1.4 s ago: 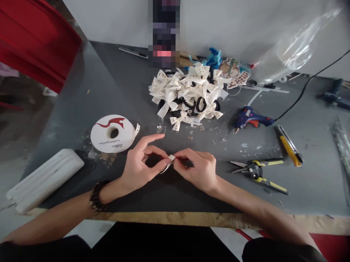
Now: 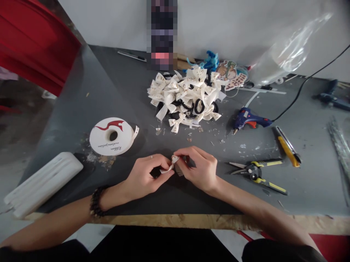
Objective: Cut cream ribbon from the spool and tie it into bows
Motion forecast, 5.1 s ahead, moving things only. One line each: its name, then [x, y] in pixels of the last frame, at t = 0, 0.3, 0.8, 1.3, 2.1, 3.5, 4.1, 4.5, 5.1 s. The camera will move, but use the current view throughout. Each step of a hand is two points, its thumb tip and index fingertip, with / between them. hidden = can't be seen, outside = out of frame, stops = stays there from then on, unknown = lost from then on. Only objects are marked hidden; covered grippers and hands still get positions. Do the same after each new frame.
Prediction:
small cream ribbon bow: [173, 162] [171, 165] [171, 172] [169, 168] [166, 166] [172, 163] [172, 160] stops
left hand: [171, 170]/[168, 173] [170, 169]/[168, 156] [173, 167]/[169, 160] [169, 164]/[167, 165] [169, 162]/[167, 163] [170, 168]/[170, 155] [171, 163]/[169, 160] [168, 159]/[168, 160] [167, 159]/[169, 160]
right hand: [180, 154]/[176, 156] [179, 161]/[169, 161] [175, 164]/[171, 166] [178, 164]/[173, 166] [176, 164]/[173, 164] [173, 157]/[173, 161] [175, 157]/[175, 160] [176, 158]/[174, 159] [175, 159]/[170, 150]

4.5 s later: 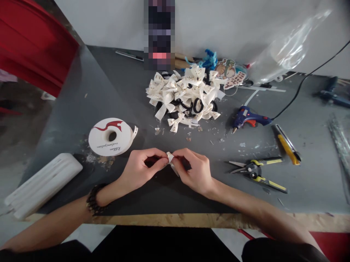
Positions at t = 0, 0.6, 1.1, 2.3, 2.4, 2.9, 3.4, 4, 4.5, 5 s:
small cream ribbon bow: [170, 159] [171, 160] [172, 164] [166, 165] [165, 165] [164, 166] [168, 167] stops
left hand: [167, 159]/[168, 160] [167, 159]/[169, 160] [166, 164]/[166, 164] [162, 162]/[165, 162] [163, 162]/[163, 163] [164, 162]/[160, 166] [168, 166]/[165, 150] [171, 170]/[165, 159] [172, 169]/[165, 167] [171, 169]/[162, 168]
right hand: [175, 158]/[173, 158] [174, 159]/[169, 150] [174, 164]/[170, 158] [168, 166]/[170, 158] [168, 167]/[169, 159] [169, 165]/[169, 163] [173, 158]/[175, 162] [178, 152]/[176, 160] [177, 159]/[168, 152] [175, 161]/[166, 157]

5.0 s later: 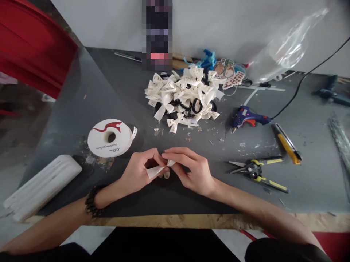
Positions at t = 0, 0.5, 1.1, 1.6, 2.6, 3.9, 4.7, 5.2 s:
left hand: [170, 169]/[162, 169] [170, 170]/[164, 169] [167, 165]/[168, 164] [163, 161]/[165, 162] [163, 159]/[165, 164] [165, 163]/[167, 161] [164, 164]/[161, 162] [164, 163]/[158, 159]
right hand: [175, 162]/[164, 158] [176, 161]/[174, 162] [174, 159]/[173, 161] [173, 164]/[169, 159] [172, 160]/[165, 158] [175, 162]/[167, 156] [172, 159]/[170, 151] [169, 162]/[170, 150]

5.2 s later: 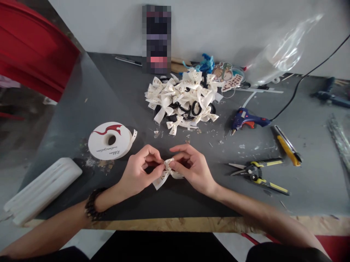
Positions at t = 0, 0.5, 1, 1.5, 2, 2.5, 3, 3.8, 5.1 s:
small cream ribbon bow: [167, 168] [169, 172] [169, 174] [169, 163] [170, 166] [163, 156] [167, 161] [167, 170] [170, 168]
left hand: [165, 165]/[158, 162] [162, 170]/[172, 170] [162, 164]/[165, 169] [157, 161]/[165, 162] [166, 165]/[166, 153] [159, 156]/[156, 140] [166, 162]/[159, 137] [172, 173]/[169, 142] [168, 171]/[170, 165]
right hand: [169, 164]/[170, 152] [169, 166]/[168, 155] [169, 167]/[168, 154] [169, 167]/[170, 150] [166, 170]/[170, 145] [170, 164]/[171, 153] [172, 163]/[172, 156] [175, 160]/[177, 161] [177, 162]/[173, 162]

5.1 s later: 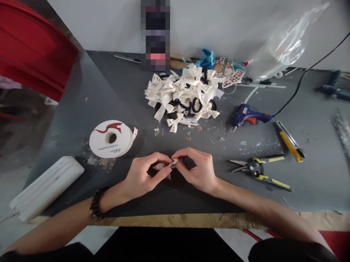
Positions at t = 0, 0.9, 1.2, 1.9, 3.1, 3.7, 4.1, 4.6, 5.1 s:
left hand: [169, 168]/[170, 163] [167, 163]/[163, 164] [164, 162]/[162, 156] [168, 168]/[168, 159] [167, 165]/[164, 165] [166, 162]/[166, 162] [164, 164]/[161, 167] [167, 163]/[167, 163] [163, 162]/[166, 163]
right hand: [178, 159]/[174, 159] [174, 163]/[172, 164] [169, 162]/[170, 164] [167, 172]/[167, 169] [171, 166]/[168, 165] [170, 168]/[168, 166] [172, 163]/[171, 165] [171, 166]/[168, 166] [170, 166]/[170, 168]

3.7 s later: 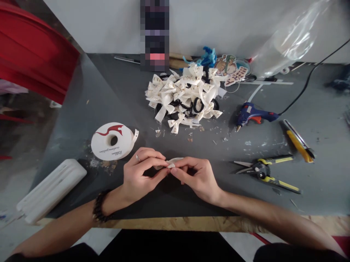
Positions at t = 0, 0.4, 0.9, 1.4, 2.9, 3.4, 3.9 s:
small cream ribbon bow: [171, 164] [170, 164] [171, 164] [172, 165] [163, 168] [168, 169] [167, 170]
left hand: [168, 165]/[167, 165] [165, 166]/[162, 169] [169, 165]/[168, 166] [164, 165]/[167, 166] [160, 157]/[156, 156] [165, 164]/[171, 158] [165, 158]/[163, 149]

